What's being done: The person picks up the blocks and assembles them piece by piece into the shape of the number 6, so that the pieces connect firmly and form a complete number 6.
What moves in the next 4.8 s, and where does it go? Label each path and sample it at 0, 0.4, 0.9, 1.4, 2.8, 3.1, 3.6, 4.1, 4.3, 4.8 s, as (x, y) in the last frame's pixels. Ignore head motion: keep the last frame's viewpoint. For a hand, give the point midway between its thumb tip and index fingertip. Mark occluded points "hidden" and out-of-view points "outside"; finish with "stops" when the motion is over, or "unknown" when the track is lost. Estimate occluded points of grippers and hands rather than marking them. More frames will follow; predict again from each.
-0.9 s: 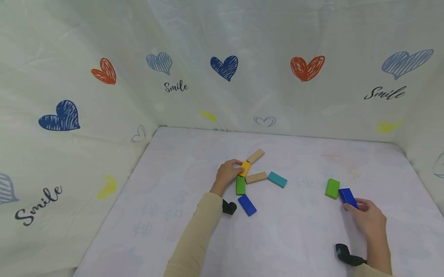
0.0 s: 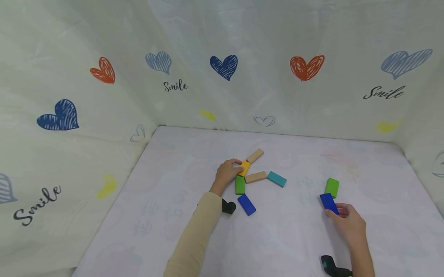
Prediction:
blue rectangular block: (330, 204) (319, 203) (303, 202) (297, 200) (286, 198) stops
right hand: (334, 209) (323, 209) (307, 208) (299, 207) (284, 198) (288, 198) (288, 197) (288, 196) (288, 196) (292, 194)

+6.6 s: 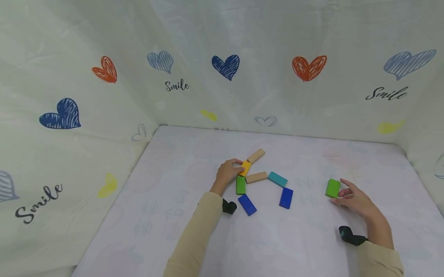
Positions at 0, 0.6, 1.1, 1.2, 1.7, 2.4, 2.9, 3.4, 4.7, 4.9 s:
green rectangular block: (333, 189) (333, 189) (333, 188) (333, 188) (333, 188) (333, 189) (331, 193) (324, 199) (293, 212) (287, 214)
right hand: (338, 191) (337, 192) (337, 191) (337, 191) (336, 191) (338, 192) (336, 196) (328, 203) (294, 219) (288, 221)

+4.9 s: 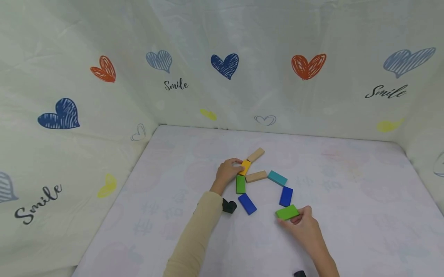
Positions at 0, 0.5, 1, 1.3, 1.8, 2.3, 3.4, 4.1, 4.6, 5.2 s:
green rectangular block: (287, 213) (276, 213) (272, 212) (273, 211) (273, 211) (265, 210) (265, 210) (265, 210) (265, 210) (269, 211)
right hand: (288, 220) (276, 221) (273, 219) (273, 218) (273, 218) (278, 216) (251, 212) (252, 213) (252, 212) (262, 211)

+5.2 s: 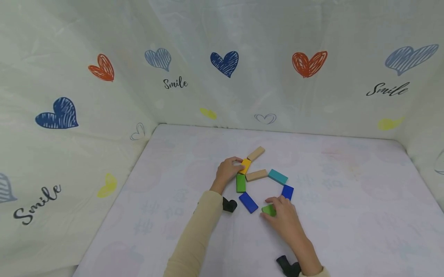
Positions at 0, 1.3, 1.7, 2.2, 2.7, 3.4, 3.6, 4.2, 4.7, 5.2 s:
right hand: (262, 210) (265, 213) (265, 213) (264, 212) (276, 203) (291, 195) (292, 195) (289, 196) (289, 195) (292, 188)

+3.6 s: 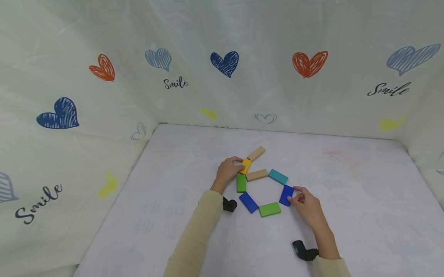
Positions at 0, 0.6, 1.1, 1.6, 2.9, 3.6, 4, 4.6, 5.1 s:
right hand: (292, 195) (289, 196) (289, 196) (292, 189) (287, 181) (287, 182) (287, 179) (263, 171) (263, 172)

